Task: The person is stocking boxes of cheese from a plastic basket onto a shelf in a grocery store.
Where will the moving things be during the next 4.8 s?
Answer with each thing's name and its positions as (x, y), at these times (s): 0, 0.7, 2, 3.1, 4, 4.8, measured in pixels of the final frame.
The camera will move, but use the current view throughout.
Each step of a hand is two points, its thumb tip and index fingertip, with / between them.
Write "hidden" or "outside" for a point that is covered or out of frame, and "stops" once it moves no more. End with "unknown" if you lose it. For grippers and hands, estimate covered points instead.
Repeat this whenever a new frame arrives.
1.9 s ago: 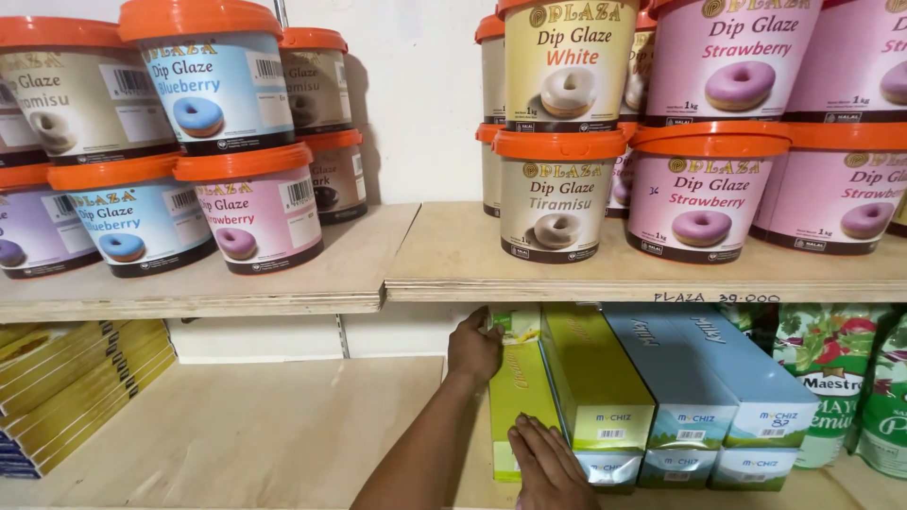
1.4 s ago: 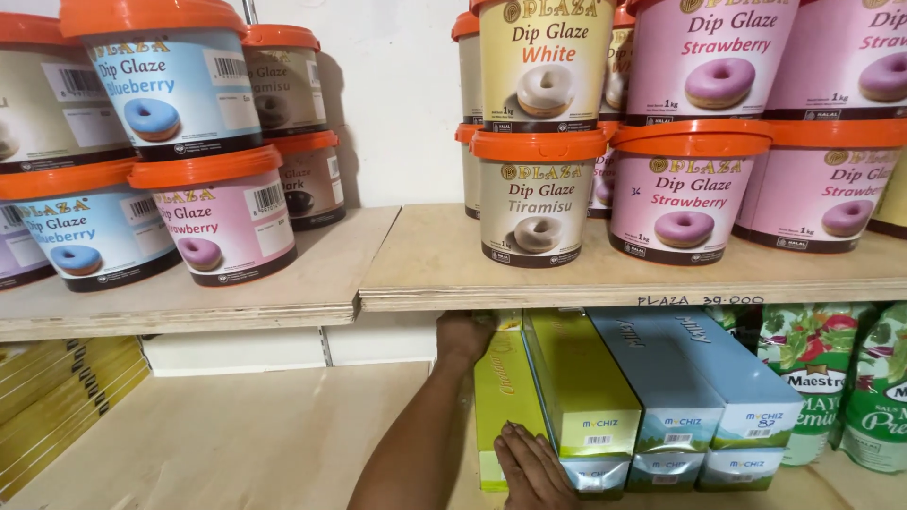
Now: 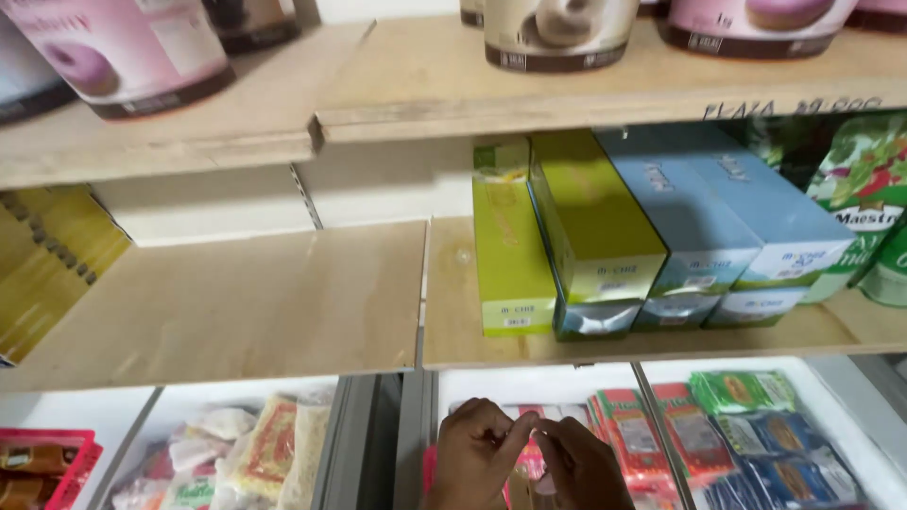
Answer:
small green and cream cheese box: hidden (489, 506) outside outside outside (535, 468)
left hand: (528, 422)/(503, 438) outside/(481, 493) outside (506, 509)/outside outside/(530, 480) (515, 492)/(503, 438)
right hand: (542, 440)/(540, 431) outside/(527, 500) (543, 496)/(550, 497) (550, 500)/(539, 509) (561, 493)/(548, 494) (606, 469)/(572, 473)

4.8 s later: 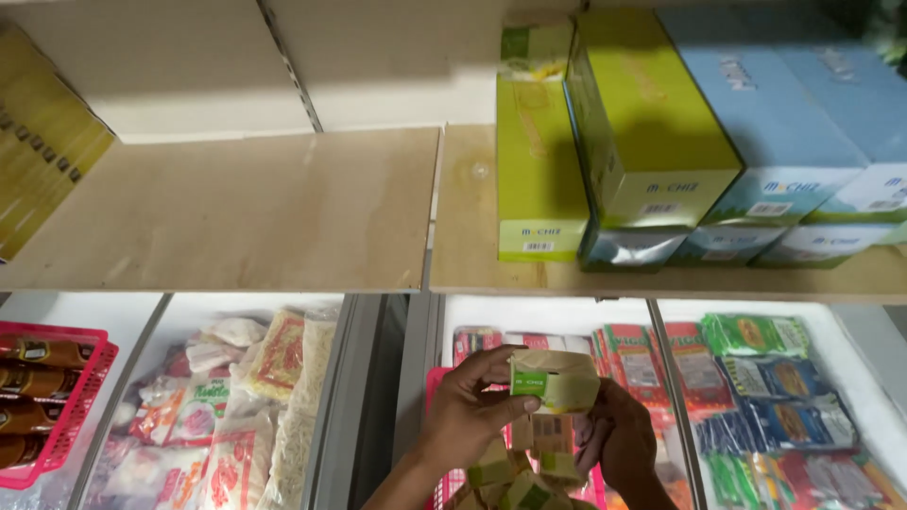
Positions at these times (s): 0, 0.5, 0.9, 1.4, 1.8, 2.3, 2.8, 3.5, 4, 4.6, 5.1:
small green and cream cheese box: (553, 380) (537, 259) (530, 166) (534, 111) (528, 68) (532, 67) (533, 59) (525, 73) stops
left hand: (528, 401)/(518, 352) (518, 290)/(491, 223) (519, 178)/(499, 128) (526, 111)/(508, 68) (523, 58)/(500, 28) (543, 60)/(512, 25) (547, 51)/(510, 4) (555, 147)/(540, 108) (547, 382)/(542, 372) (538, 438)/(496, 392) (504, 423)/(516, 420)
right hand: (618, 387)/(581, 389) (573, 331)/(570, 309) (572, 261)/(562, 224) (562, 245)/(548, 200) (558, 244)/(547, 205) (560, 249)/(543, 212) (560, 252)/(549, 206) (574, 263)/(565, 220) (550, 384)/(541, 372) (545, 424)/(544, 415) (539, 432)/(560, 391)

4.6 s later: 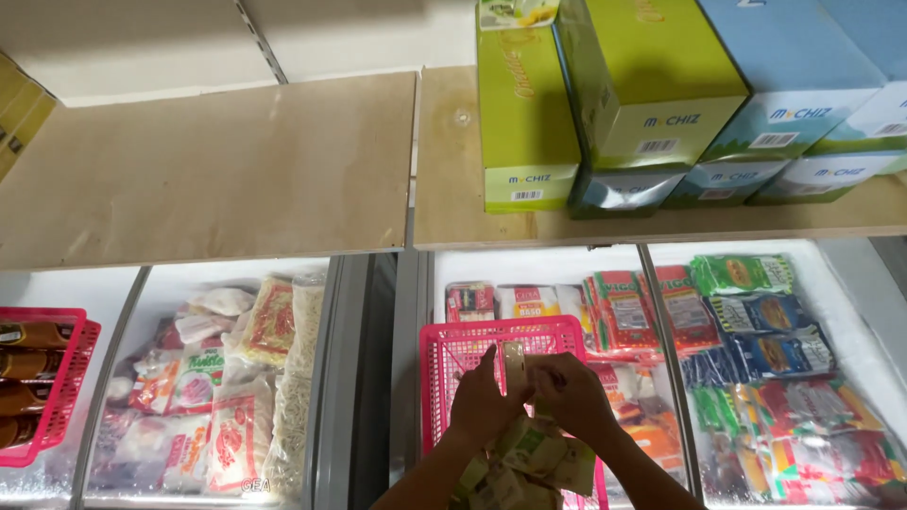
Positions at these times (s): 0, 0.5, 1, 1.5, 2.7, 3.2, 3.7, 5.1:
small green and cream cheese box: (513, 368) (513, 370) (528, 372) (539, 386) (530, 362) (518, 299) (514, 201) (513, 6)
left hand: (532, 388)/(489, 346) (498, 375)/(510, 372) (534, 384)/(508, 343) (533, 395)/(522, 352) (518, 377)/(504, 329) (502, 326)/(486, 284) (498, 239)/(470, 175) outside
right hand: (539, 374)/(538, 365) (533, 382)/(554, 341) (570, 362)/(543, 359) (576, 368)/(550, 367) (552, 380)/(553, 355) (566, 313)/(565, 280) (567, 267)/(578, 226) (515, 167)/(514, 95)

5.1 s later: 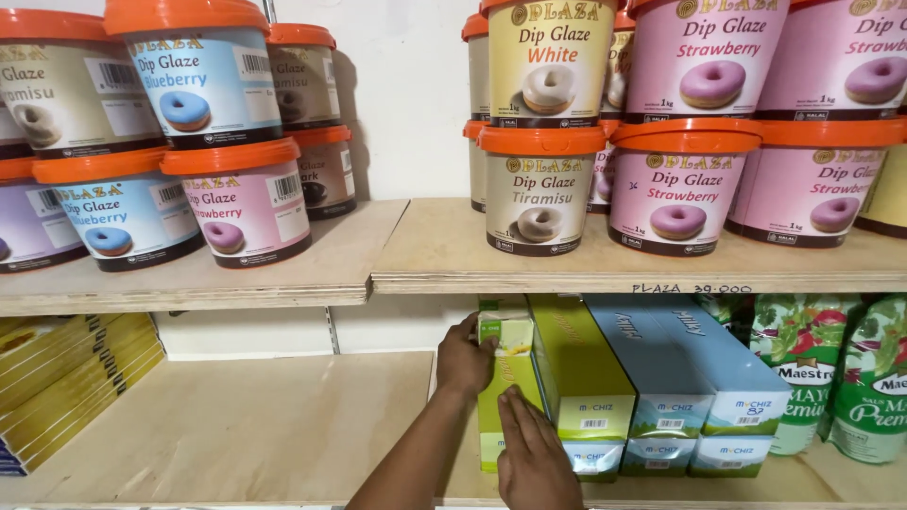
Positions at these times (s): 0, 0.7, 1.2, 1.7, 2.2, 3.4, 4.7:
left hand: (494, 340)/(482, 313) (496, 328)/(479, 305) (490, 396)/(487, 375) outside outside outside outside
right hand: (510, 446)/(507, 398) (509, 445)/(507, 400) (513, 462)/(497, 432) outside outside outside outside

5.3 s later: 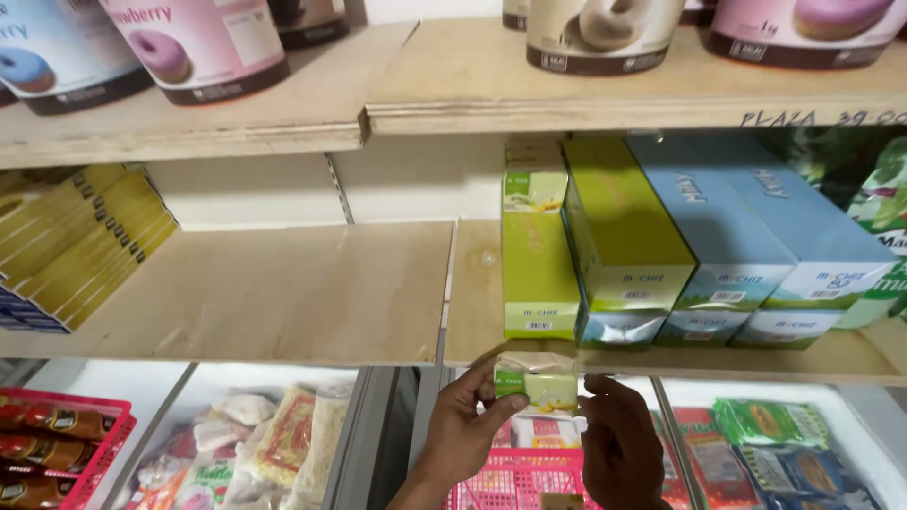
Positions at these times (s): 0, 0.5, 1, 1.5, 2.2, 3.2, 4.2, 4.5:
small green and cream cheese box: (536, 382) (528, 267) (548, 213) (543, 192) (552, 180) (536, 177) stops
left hand: (523, 402)/(513, 349) (511, 278)/(510, 249) (534, 227)/(508, 201) (532, 204)/(508, 186) (555, 203)/(527, 156) (538, 380)/(532, 363) outside outside
right hand: (599, 422)/(589, 403) (578, 351)/(558, 319) (560, 329)/(546, 297) (558, 326)/(544, 299) (547, 316)/(540, 296) (548, 421)/(543, 411) outside outside

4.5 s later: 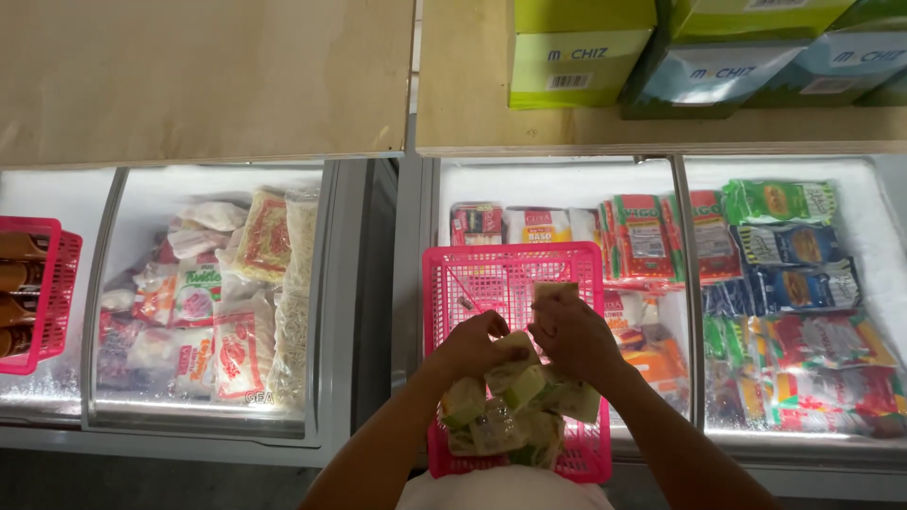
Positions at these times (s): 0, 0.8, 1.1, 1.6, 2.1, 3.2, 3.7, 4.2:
small green and cream cheese box: (510, 350) (509, 286) (518, 299) (513, 308) (512, 287) outside outside outside
left hand: (523, 350)/(504, 335) (510, 288)/(531, 278) (494, 275)/(520, 298) (497, 283)/(520, 299) (501, 300)/(506, 268) outside outside outside
right hand: (531, 330)/(536, 309) (522, 325)/(516, 293) (534, 298)/(541, 274) (528, 297)/(536, 276) (541, 289)/(547, 261) (593, 102)/(580, 43) (588, 77)/(573, 14) (586, 92)/(573, 31)

